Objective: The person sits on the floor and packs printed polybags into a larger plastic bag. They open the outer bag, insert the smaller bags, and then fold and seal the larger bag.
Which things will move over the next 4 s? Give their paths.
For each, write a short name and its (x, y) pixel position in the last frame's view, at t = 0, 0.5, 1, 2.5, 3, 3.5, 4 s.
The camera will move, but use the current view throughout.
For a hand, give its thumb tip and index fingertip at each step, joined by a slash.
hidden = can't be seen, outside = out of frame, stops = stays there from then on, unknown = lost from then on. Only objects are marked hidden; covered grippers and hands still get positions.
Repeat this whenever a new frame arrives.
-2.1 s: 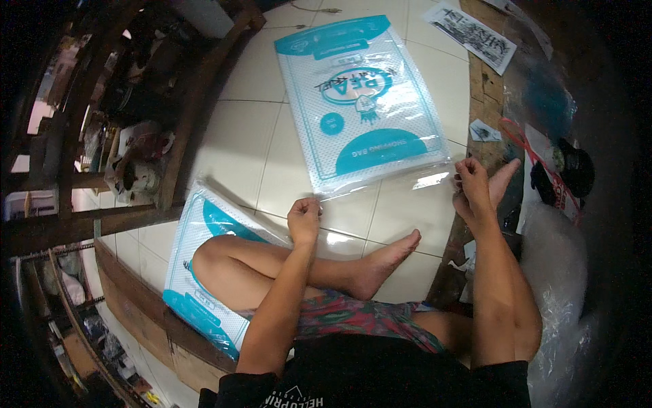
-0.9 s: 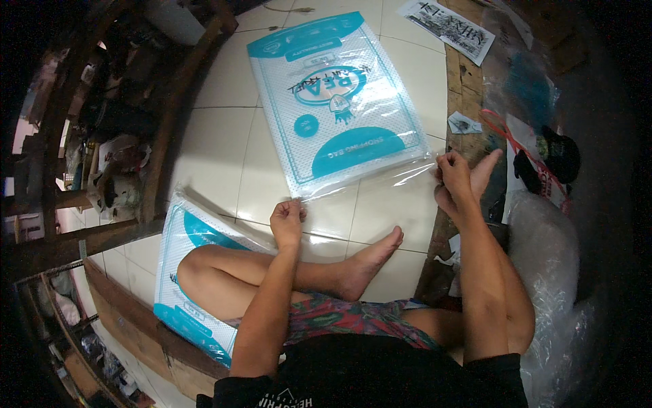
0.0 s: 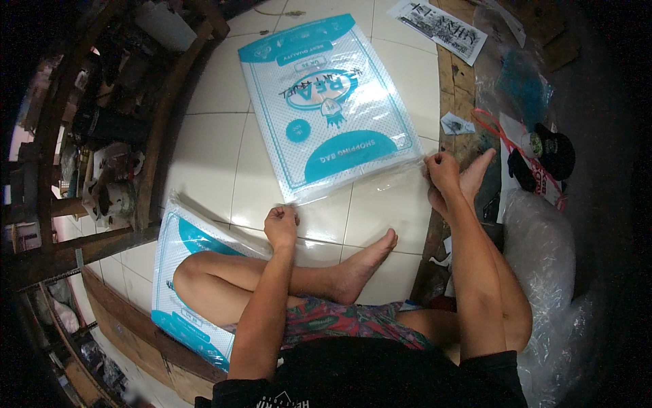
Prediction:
right hand: (425, 158)/(429, 163) (426, 158)/(429, 164) (428, 157)/(429, 164) (417, 162)/(423, 164) (405, 164)/(404, 167) (392, 165)/(390, 168) (385, 170)/(385, 170)

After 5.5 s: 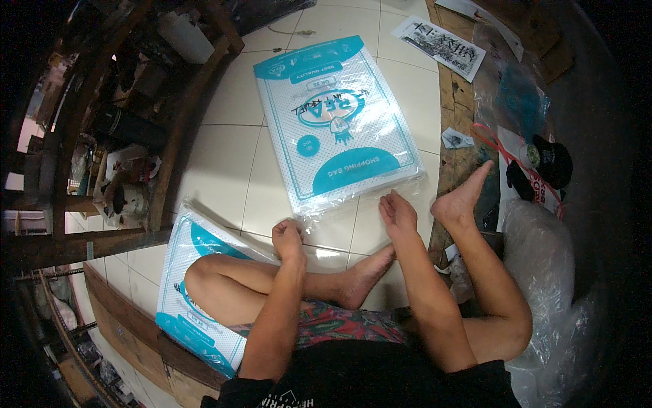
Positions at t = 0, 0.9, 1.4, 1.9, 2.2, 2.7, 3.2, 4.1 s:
teal and white plastic pack of printed polybags: (337, 124) (337, 123) (347, 124) (337, 123) (341, 111) (393, 107) (432, 96) (324, 20)
left hand: (295, 220)/(292, 221) (307, 193)/(306, 188) (342, 164)/(324, 155) (397, 144)/(405, 142) (384, 117)/(392, 110) (394, 37)/(399, 33) outside outside
right hand: (393, 191)/(390, 193) (417, 161)/(417, 163) (435, 149)/(436, 152) (427, 165)/(426, 158) (462, 179)/(453, 154) (389, 265)/(417, 220) (506, 231)/(510, 208) outside

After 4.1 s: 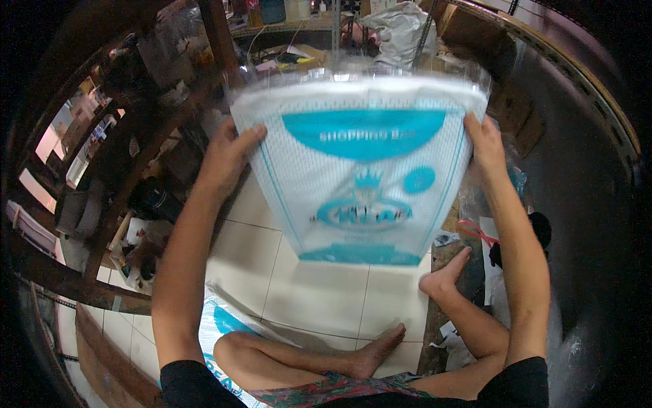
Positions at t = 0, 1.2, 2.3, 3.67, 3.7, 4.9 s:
teal and white plastic pack of printed polybags: (362, 184) (353, 248) stops
left hand: (263, 125)/(259, 115) (303, 317)/(313, 309) (350, 312)/(352, 309) (354, 326)/(359, 319) stops
right hand: (467, 115)/(457, 113) (443, 272)/(414, 285) (357, 337)/(351, 322) (348, 310)/(350, 282) (348, 311)/(351, 282) (408, 323)/(405, 316)

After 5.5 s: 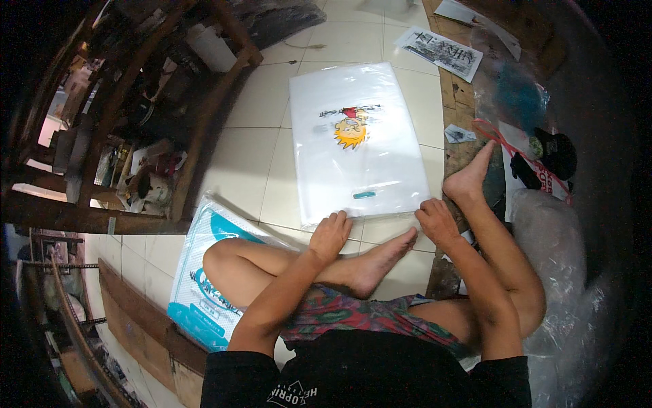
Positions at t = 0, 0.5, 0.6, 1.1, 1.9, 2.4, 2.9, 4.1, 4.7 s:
left hand: (343, 234)/(346, 223) (324, 229)/(325, 222) (322, 229)/(323, 221) (319, 229)/(321, 223) (311, 225)/(311, 220) (309, 222)/(308, 218) (309, 217)/(307, 215) (303, 217)/(303, 216) (306, 220)/(298, 220)
right hand: (423, 219)/(419, 213) (427, 215)/(424, 210) (428, 214)/(425, 210) (428, 211)/(426, 207) (424, 204)/(425, 203) (425, 201)/(427, 199) (424, 200)/(426, 198) stops

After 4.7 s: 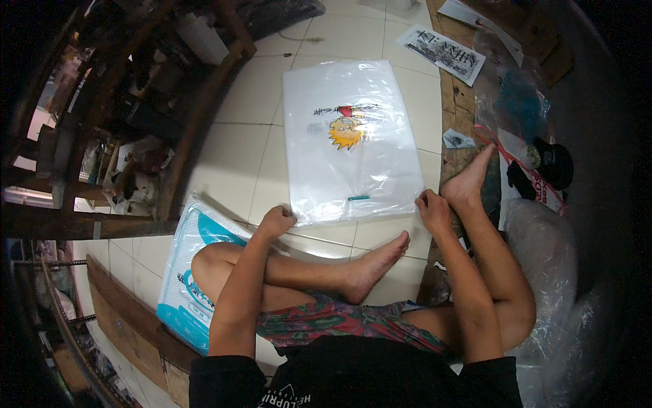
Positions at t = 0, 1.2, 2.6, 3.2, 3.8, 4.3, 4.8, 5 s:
teal and white plastic pack of printed polybags: (350, 141) (350, 140) (350, 140) (350, 135) (359, 126) (368, 65) (180, 236) (169, 292)
left hand: (295, 221)/(288, 220) (347, 207)/(339, 177) (348, 205)/(335, 176) (314, 195)/(310, 194) (308, 110)/(329, 111) (279, 224)/(297, 212) (149, 329)/(156, 307) (120, 372)/(122, 350)
right hand: (419, 200)/(424, 199) (365, 204)/(368, 179) (367, 196)/(373, 167) (345, 215)/(346, 181) (435, 140)/(426, 114) unknown

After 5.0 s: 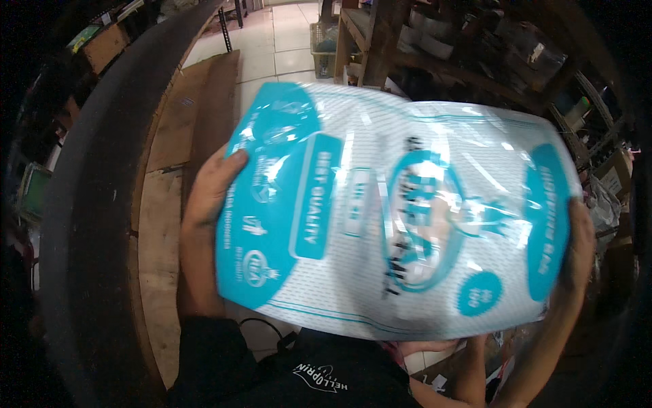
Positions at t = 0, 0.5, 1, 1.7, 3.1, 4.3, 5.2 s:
teal and white plastic pack of printed polybags: (397, 212) (348, 240) (340, 239) (341, 228) (341, 219) stops
left hand: (252, 155)/(264, 149) (244, 202)/(230, 192) (245, 221)/(238, 212) (269, 205)/(257, 196) (465, 176)/(466, 160) (569, 260)/(561, 252) unknown
right hand: (574, 204)/(563, 201) (450, 236)/(463, 226) (425, 264)/(434, 258) (416, 250)/(417, 245) (546, 359)/(546, 352) (571, 248)/(563, 249) unknown

